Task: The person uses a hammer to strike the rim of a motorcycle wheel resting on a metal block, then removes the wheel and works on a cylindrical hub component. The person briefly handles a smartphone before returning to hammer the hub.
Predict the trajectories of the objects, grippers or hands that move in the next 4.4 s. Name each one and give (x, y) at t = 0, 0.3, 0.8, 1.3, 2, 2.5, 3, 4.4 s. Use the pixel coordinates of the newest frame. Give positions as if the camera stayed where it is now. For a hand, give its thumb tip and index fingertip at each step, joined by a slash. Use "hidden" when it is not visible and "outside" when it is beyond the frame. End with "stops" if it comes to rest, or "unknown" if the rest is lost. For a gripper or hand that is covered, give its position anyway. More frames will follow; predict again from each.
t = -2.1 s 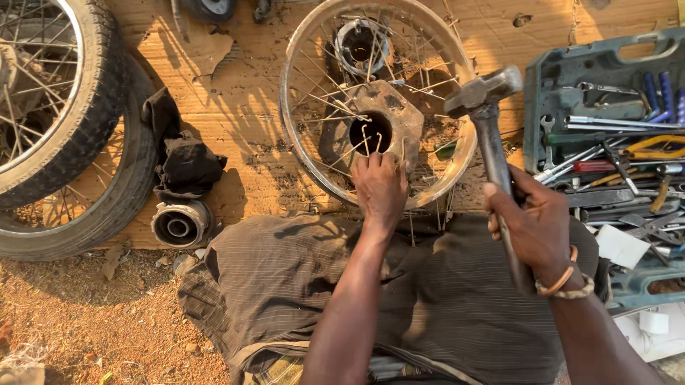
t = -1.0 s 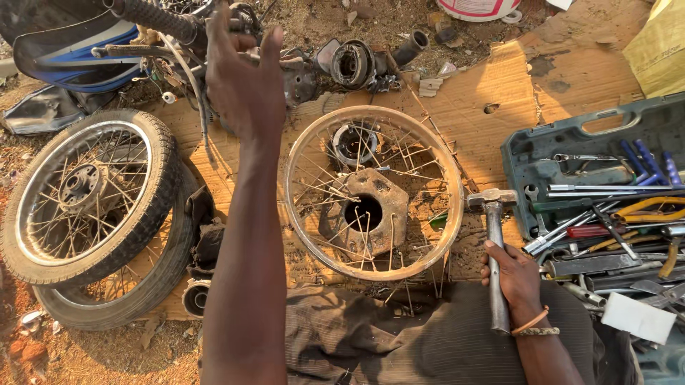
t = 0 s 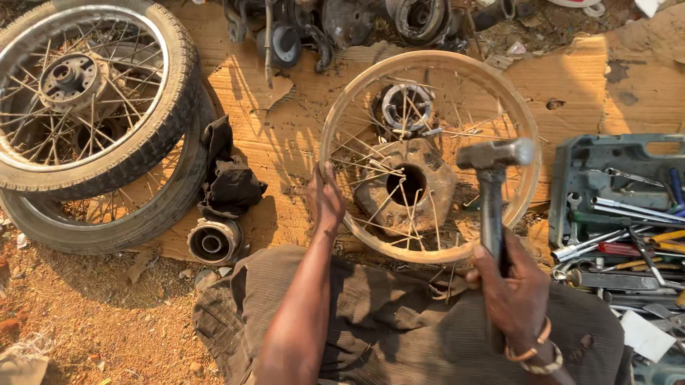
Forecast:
steel hammer: (491, 219) (397, 204) (394, 189) (434, 155) (399, 190) (398, 190) (413, 161) (438, 190)
left hand: (330, 174)/(319, 165) (323, 166)/(313, 157) (319, 172)/(337, 183) (321, 168)/(339, 177) (323, 166)/(337, 172) (325, 169)/(338, 172) (327, 172)/(344, 178) (336, 172)/(342, 169)
right hand: (478, 253)/(492, 227) (392, 223)/(408, 198) (390, 207)/(406, 187) (406, 193)/(428, 170) (397, 218)/(413, 201) (396, 213)/(410, 198) (395, 191)/(406, 178) (433, 224)/(447, 218)

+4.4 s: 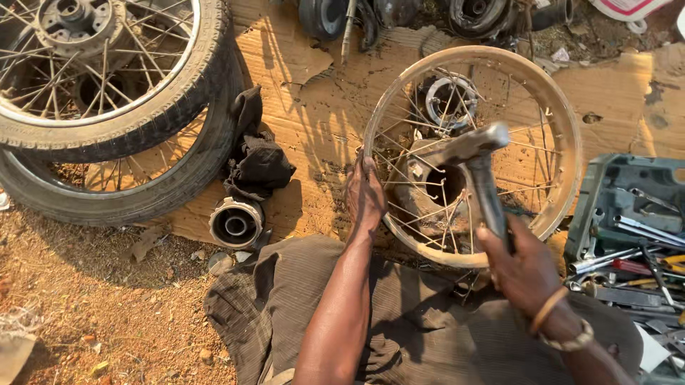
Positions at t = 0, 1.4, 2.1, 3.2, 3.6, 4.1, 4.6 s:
steel hammer: (487, 198) (477, 276) (479, 280) (508, 282) (523, 284) (515, 299) (511, 297)
rusty wheel rim with loose spokes: (472, 156) (481, 168) (449, 160) (461, 143) (477, 163) stops
left hand: (366, 164)/(369, 160) (481, 132)/(490, 131) (373, 119)/(345, 123) (413, 84)/(384, 74) (442, 291)/(450, 276) (419, 280)/(400, 277) (412, 257)/(411, 260)
right hand: (482, 233)/(490, 227) (475, 284)/(458, 282) (475, 284)/(461, 281) (491, 286)/(491, 279) (514, 277)/(513, 283) (510, 296)/(507, 289) (505, 294)/(504, 291)

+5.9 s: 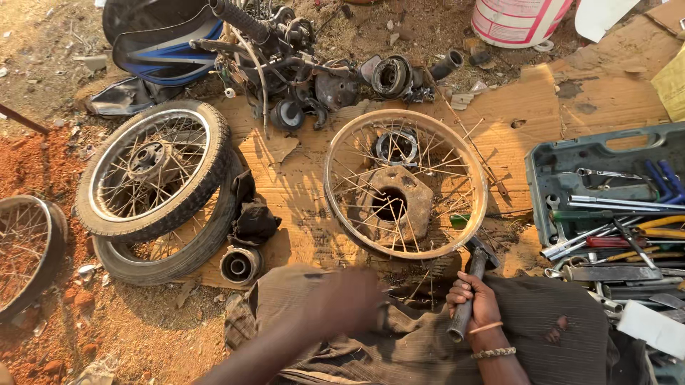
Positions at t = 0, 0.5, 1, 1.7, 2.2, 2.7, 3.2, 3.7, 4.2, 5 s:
steel hammer: (471, 283) (472, 290) (483, 306) (473, 305) (479, 300) (451, 299) (449, 293) stops
rusty wheel rim with loose spokes: (406, 184) (406, 184) (406, 184) (406, 184) (406, 184) (406, 184) (406, 184) (406, 184) (408, 183) (424, 147)
left hand: (371, 310)/(362, 300) outside (225, 279)/(233, 257) (264, 329)/(286, 329) (391, 252)/(387, 265) (439, 282)/(437, 285) (439, 283)/(442, 287) (331, 178)/(309, 176) (343, 208)/(342, 226) (358, 233)/(325, 222)
right hand: (465, 273)/(471, 285) (463, 263)/(471, 275) (475, 280)/(482, 286) (466, 292)/(472, 299) (480, 291)/(479, 292) (421, 325)/(447, 291) (453, 268)/(440, 277) (453, 254)/(444, 264) (439, 253)/(467, 259) (500, 204)/(509, 190)

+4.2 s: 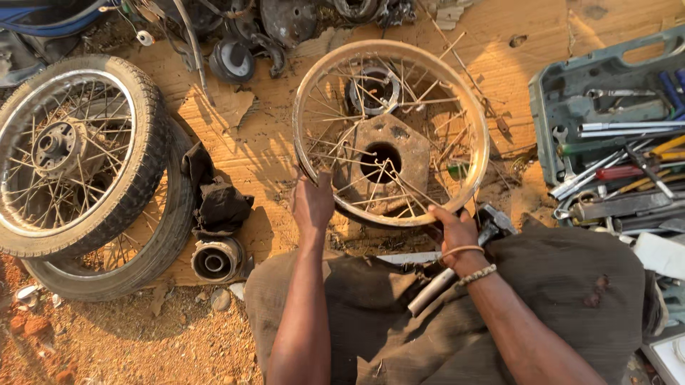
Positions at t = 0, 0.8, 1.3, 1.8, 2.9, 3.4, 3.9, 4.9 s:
steel hammer: (462, 260) (462, 260) (462, 260) (459, 258) (506, 242) (387, 246) (391, 238) (469, 218)
rusty wheel rim with loose spokes: (391, 133) (410, 90) (396, 140) (398, 136) (404, 129) stops
left hand: (321, 173)/(321, 192) (346, 206)/(304, 197) (363, 215)/(335, 238) (324, 186)/(309, 188) (333, 192)/(338, 202) (336, 192)/(339, 205) stops
right hand: (433, 207)/(461, 208) (503, 149)/(511, 131) (487, 132)/(511, 105) (457, 238)/(489, 213) (502, 244)/(508, 238) (395, 252)/(396, 261) (397, 255)/(413, 264) (446, 258)/(453, 257)

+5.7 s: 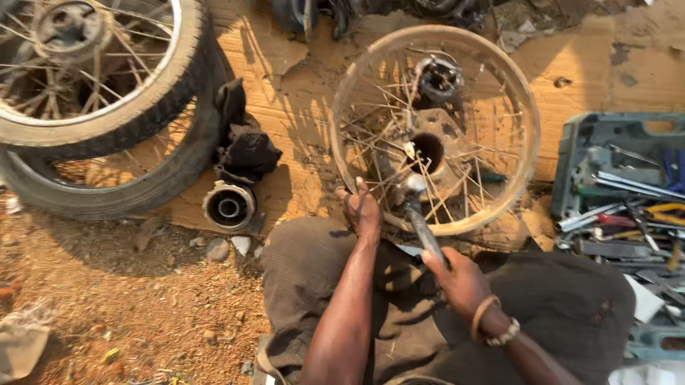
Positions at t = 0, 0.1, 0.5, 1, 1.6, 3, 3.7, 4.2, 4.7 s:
steel hammer: (426, 235) (439, 224) (449, 217) (541, 215) (490, 218) (461, 259) stops
left hand: (358, 174)/(343, 187) (357, 175)/(339, 186) (344, 177)/(331, 169) (345, 183)/(335, 174) (343, 182)/(332, 172) (352, 172)/(337, 163) (355, 171)/(347, 163) stops
right hand: (428, 250)/(434, 264) (445, 253)/(448, 271) (445, 246)/(454, 257) (497, 247)/(496, 243) (469, 241)/(479, 243) (397, 202)/(410, 190) (425, 161)/(431, 168) (425, 163)/(428, 164) (530, 67)/outside

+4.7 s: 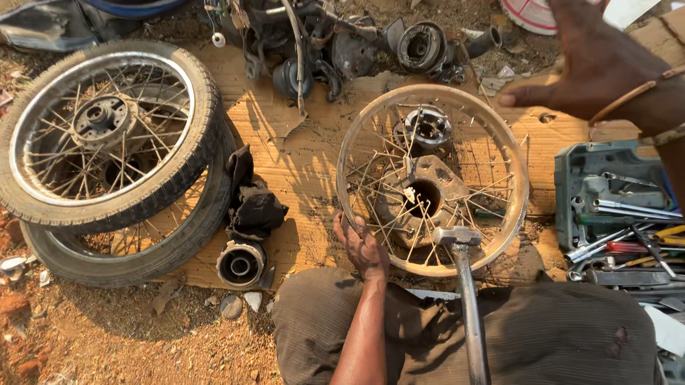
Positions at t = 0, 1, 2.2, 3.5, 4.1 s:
steel hammer: (468, 297) (469, 293) (450, 243) (446, 243) (439, 246)
rusty wheel rim with loose spokes: (432, 181) (424, 180) (420, 188) stops
left hand: (355, 217)/(352, 210) (355, 213)/(340, 217) (341, 202)/(320, 206) (339, 199)/(325, 201) (339, 196)/(330, 205)
right hand: (502, 120)/(518, 19) (453, 307)/(456, 312) (453, 284)/(466, 272) (463, 267)/(479, 269) (452, 278)/(468, 273)

